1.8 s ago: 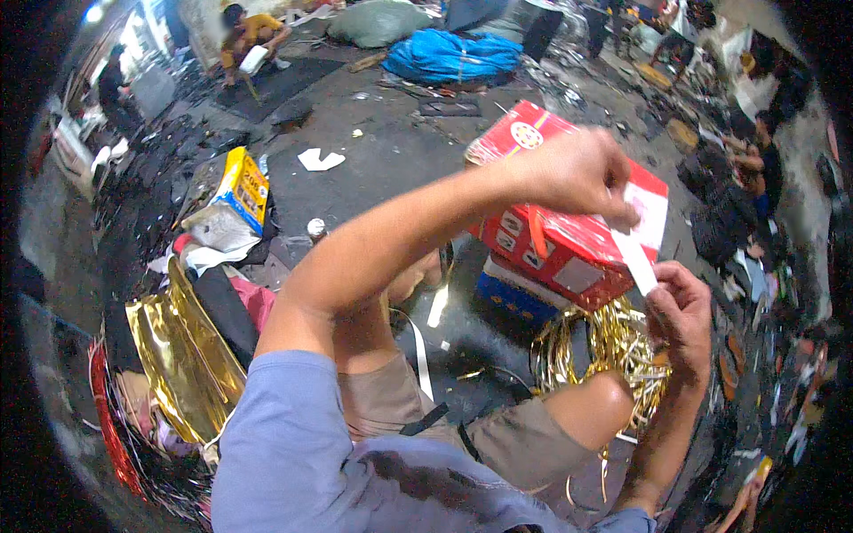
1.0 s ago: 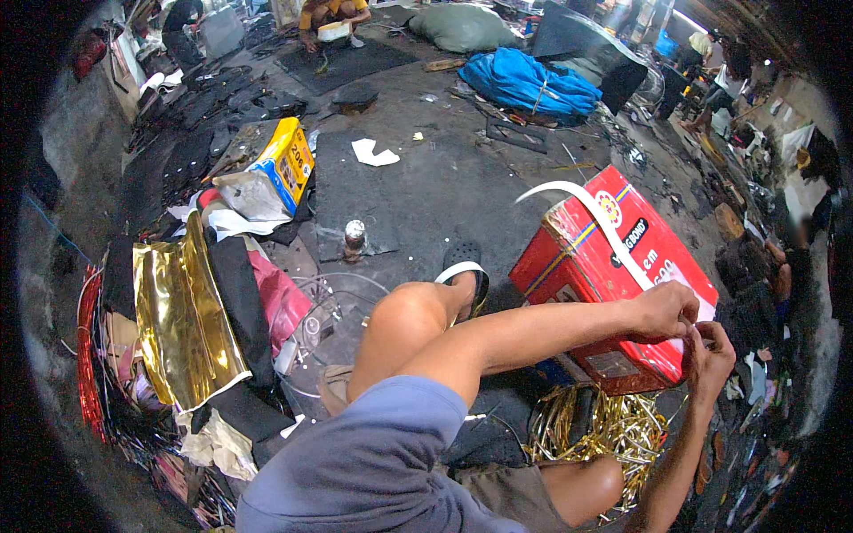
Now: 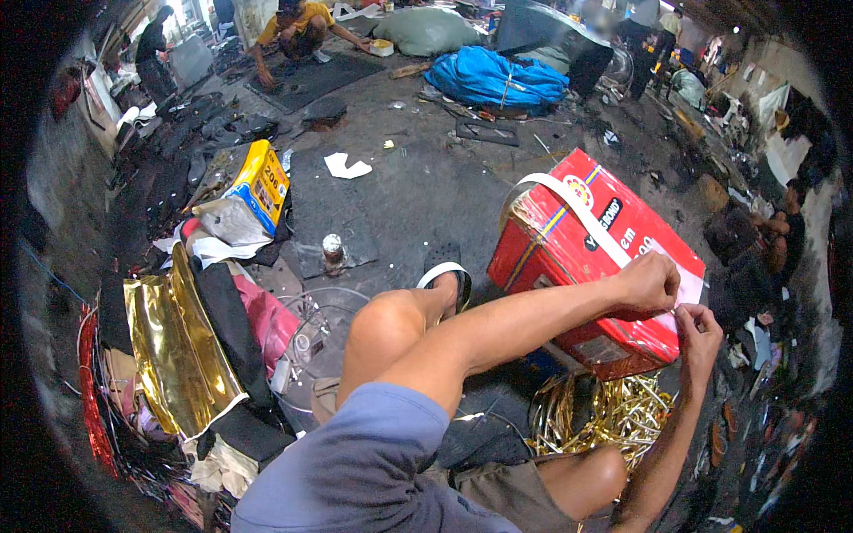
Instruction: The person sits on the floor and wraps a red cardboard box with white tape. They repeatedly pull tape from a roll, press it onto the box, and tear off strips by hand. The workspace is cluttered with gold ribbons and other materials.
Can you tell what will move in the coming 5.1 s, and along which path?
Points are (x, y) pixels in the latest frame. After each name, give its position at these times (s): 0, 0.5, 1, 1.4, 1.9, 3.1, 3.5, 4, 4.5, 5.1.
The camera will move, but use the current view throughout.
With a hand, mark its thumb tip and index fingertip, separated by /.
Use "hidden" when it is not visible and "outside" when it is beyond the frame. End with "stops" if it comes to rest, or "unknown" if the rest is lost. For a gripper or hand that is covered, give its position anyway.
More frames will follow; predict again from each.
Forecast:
gold strip with white backing: (596, 229) (587, 232) (596, 245) (593, 247) (653, 304) hidden hidden hidden hidden hidden
gold strip with white backing: (438, 406) (438, 406) (438, 406) (438, 406) (438, 406) (438, 406) (438, 406) (438, 406) (415, 407) (637, 372)
left hand: (667, 300)/(664, 297) (669, 300)/(665, 294) (680, 309)/(676, 307) (676, 306)/(672, 305) (673, 306)/(672, 305) (684, 319)/(680, 318) (678, 320)/(682, 318) (664, 368)/(683, 337) (421, 373)/(425, 366) (617, 368)/(621, 340)
right hand: (679, 309)/(682, 309) (681, 296)/(676, 312) (691, 315)/(678, 328) (687, 287)/(682, 298) (615, 340)/(607, 343) (577, 397)/(576, 403) (579, 402)/(579, 408) (597, 409)/(596, 413) (669, 453)/(673, 457) (647, 376)/(643, 371)

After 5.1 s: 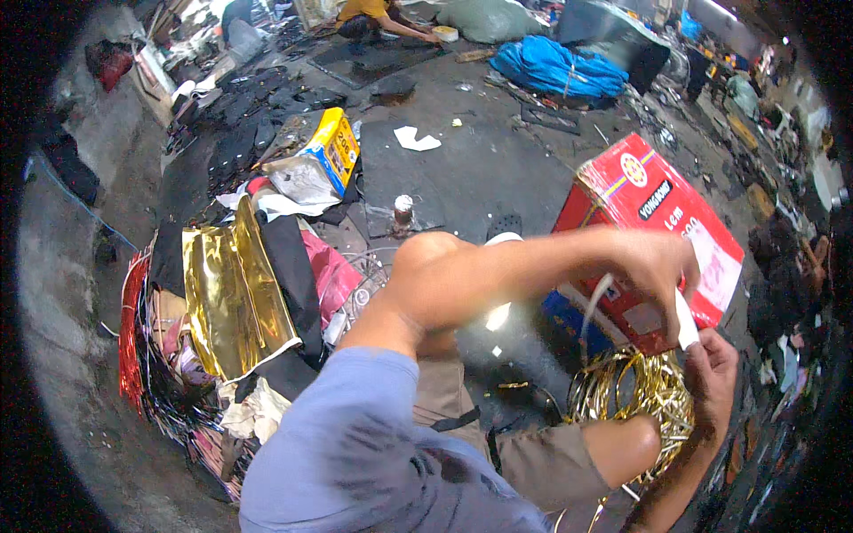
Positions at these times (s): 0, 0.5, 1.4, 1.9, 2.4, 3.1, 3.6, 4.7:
gold strip with white backing: (684, 320) (684, 227) (680, 208) (675, 211) (678, 219) (686, 223) (672, 234) (674, 330)
left hand: (664, 330)/(670, 307) (685, 207)/(697, 187) (704, 295)/(704, 290) (706, 288)/(703, 285) (717, 294)/(714, 292) stops
right hand: (689, 348)/(686, 346) (716, 289)/(718, 287) (711, 306)/(717, 302) (712, 300)/(715, 299) (731, 299)/(717, 313) (745, 290)/(723, 301) (705, 300)/(694, 304) (615, 368)/(613, 373)

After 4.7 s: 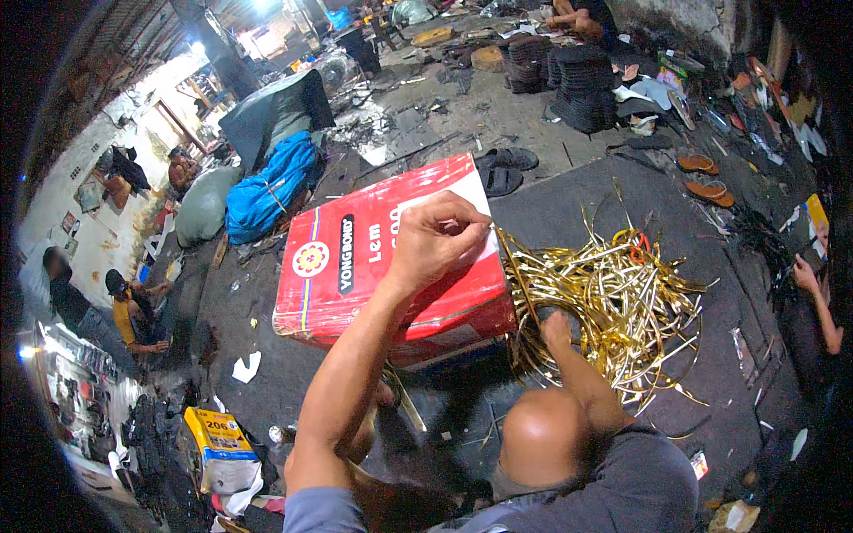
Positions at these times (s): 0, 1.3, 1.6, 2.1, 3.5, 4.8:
gold strip with white backing: (407, 402) (407, 402) (408, 390) (400, 391) (353, 257) (343, 269)
left hand: (483, 225)/(483, 223) (502, 356)/(498, 343) (439, 413)/(415, 399) (430, 410)/(409, 398) (234, 269)/(232, 261) (474, 235)/(474, 229)
right hand: (541, 317)/(546, 318) (659, 299)/(655, 303) (713, 313)/(717, 313) (701, 344)/(705, 343) (451, 235)/(461, 232) (490, 236)/(496, 222)

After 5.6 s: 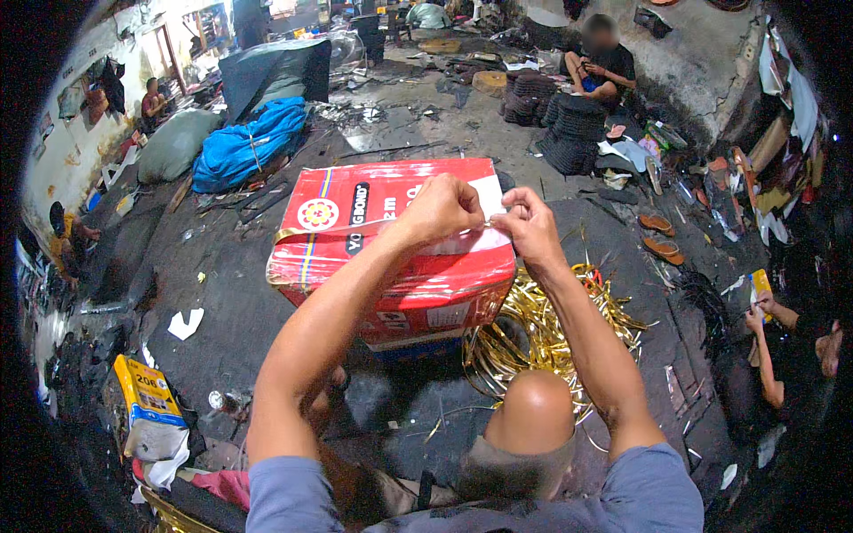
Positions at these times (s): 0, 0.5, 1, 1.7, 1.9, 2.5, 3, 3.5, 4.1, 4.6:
gold strip with white backing: (367, 228) (380, 232) (378, 232) (373, 243) (484, 228) (509, 271) (524, 254) (517, 250) (548, 260) (591, 276)
left hand: (479, 224)/(474, 223) (491, 220)/(488, 219) (497, 212)/(493, 217) (489, 220)/(487, 220) (484, 218)/(481, 219) (490, 217)/(491, 216) (491, 218)/(491, 216) (484, 224)/(489, 216) (490, 230)/(505, 196) (556, 244)/(537, 255)
right hand: (497, 211)/(501, 211) (507, 208)/(507, 228) (529, 198)/(517, 229) (494, 240)/(492, 249) (482, 294)/(483, 300) (499, 329)/(501, 337) (542, 216)/(532, 221) (496, 203)/(500, 221) (548, 244)/(541, 258) (613, 292)/(609, 302)

